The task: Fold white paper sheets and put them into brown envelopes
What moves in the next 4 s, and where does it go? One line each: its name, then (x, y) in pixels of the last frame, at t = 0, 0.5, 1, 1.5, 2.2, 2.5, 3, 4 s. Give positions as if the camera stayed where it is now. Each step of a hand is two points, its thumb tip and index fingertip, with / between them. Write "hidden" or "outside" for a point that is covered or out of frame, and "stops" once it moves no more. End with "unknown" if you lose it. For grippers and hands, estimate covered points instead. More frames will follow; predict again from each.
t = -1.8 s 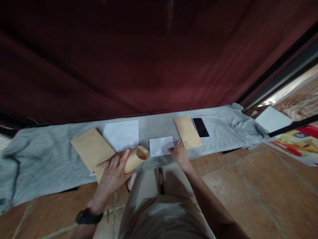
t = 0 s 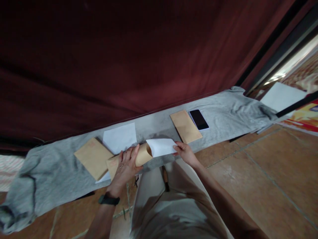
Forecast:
brown envelope: (130, 159) (130, 160) (131, 161) (133, 160) (136, 158) (138, 156) (140, 155) (142, 155)
left hand: (141, 163)/(138, 146) (141, 163)/(139, 146) (143, 166)/(141, 147) (144, 166)/(142, 146) (146, 166)/(145, 146) (148, 165)/(145, 144) (150, 164)/(148, 145) (151, 162)/(150, 145)
right hand: (173, 146)/(172, 149) (173, 148)/(173, 152) (169, 150)/(173, 157) (166, 151)/(169, 157) (158, 155)/(158, 160) (160, 153)/(158, 157) (159, 154)/(157, 156) (161, 154)/(161, 153)

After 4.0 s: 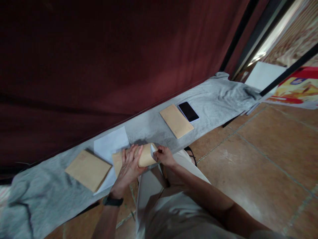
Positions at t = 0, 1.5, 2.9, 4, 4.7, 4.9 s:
brown envelope: (135, 159) (143, 139) stops
left hand: (146, 164)/(142, 146) (146, 156)/(140, 150) (150, 158)/(150, 148) (146, 155)/(145, 147) (144, 159)/(149, 150) (144, 159)/(149, 151)
right hand: (155, 154)/(155, 153) (157, 153)/(157, 153) (159, 159)/(153, 153) (157, 150)/(152, 146) stops

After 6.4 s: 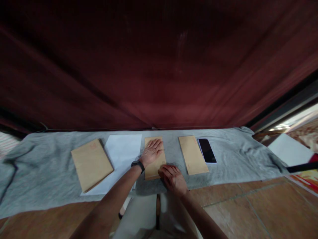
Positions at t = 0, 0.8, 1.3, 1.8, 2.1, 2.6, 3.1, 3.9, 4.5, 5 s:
left hand: (161, 151)/(163, 144) (163, 173)/(166, 161) (158, 163)/(159, 153) (156, 150)/(155, 141) (161, 157)/(163, 148) (162, 176)/(165, 164) (157, 182)/(160, 174) (155, 178)/(158, 174) (153, 180)/(158, 175) (153, 184)/(157, 174)
right hand: (165, 177)/(160, 170) (165, 176)/(161, 170) (166, 176)/(161, 170) (165, 176)/(160, 170) (166, 177)/(160, 170) (166, 176)/(161, 170) (167, 176)/(162, 170) (165, 174)/(163, 172) (165, 173)/(163, 172) (159, 185)/(156, 174)

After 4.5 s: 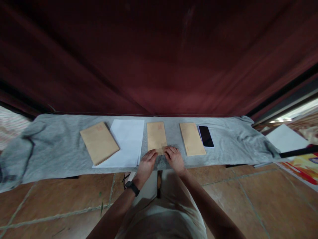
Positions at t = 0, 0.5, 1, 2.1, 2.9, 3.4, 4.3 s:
brown envelope: (157, 138) (157, 138) (157, 138) (166, 138) (162, 142) stops
left hand: (154, 159)/(159, 155) (154, 161)/(158, 154) (151, 158)/(153, 151) (160, 153)/(158, 148) (154, 155)/(154, 150) (166, 133)/(168, 127) (167, 146)/(171, 138)
right hand: (165, 153)/(164, 152) (159, 162)/(158, 154) (162, 161)/(160, 152) (166, 154)/(164, 155) (162, 163)/(159, 154) stops

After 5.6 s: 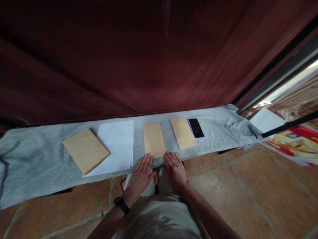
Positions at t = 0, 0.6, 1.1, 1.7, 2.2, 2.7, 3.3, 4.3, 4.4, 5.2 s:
brown envelope: (154, 139) (154, 140) (153, 139) (154, 140) (153, 139) (153, 139) (153, 139) (152, 139) (153, 139) (143, 138)
left hand: (156, 172)/(154, 157) (156, 170)/(153, 157) (162, 148)/(161, 138) (162, 138)/(161, 129) (161, 155)/(162, 145) (158, 171)/(158, 158) (154, 170)/(155, 159) (149, 161)/(152, 156) (149, 160)/(152, 154) (143, 149)/(144, 153)
right hand: (167, 164)/(164, 155) (162, 164)/(159, 155) (163, 164)/(159, 155) (164, 163)/(159, 155) (165, 164)/(159, 156) (162, 165)/(157, 157) (161, 165)/(156, 157) (162, 152)/(162, 149) (161, 152)/(161, 149) (159, 148)/(157, 142)

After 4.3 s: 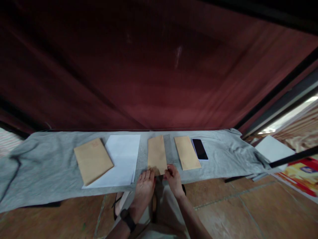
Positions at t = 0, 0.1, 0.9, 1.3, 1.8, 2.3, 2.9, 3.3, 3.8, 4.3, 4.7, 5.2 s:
brown envelope: (157, 155) (157, 155) (149, 152) (150, 157) (155, 159) (157, 157) stops
left hand: (151, 179)/(154, 173) (152, 178)/(155, 171) (148, 164)/(148, 169) (153, 167)/(150, 169) (153, 174)/(149, 175) (155, 169)/(151, 172) (148, 171)/(147, 168) (166, 173)/(167, 163) (164, 156)/(164, 148) (162, 161)/(164, 153) (157, 184)/(159, 169) (155, 190)/(154, 174)
right hand: (166, 170)/(165, 167) (165, 170)/(164, 167) (164, 165)/(162, 159) (157, 171)/(154, 172) (161, 173)/(162, 175) (169, 169)/(168, 165) (158, 183)/(155, 173) (157, 185)/(154, 176) (158, 183)/(155, 172) (158, 183)/(155, 172) (157, 184)/(155, 172) (162, 183)/(159, 172)

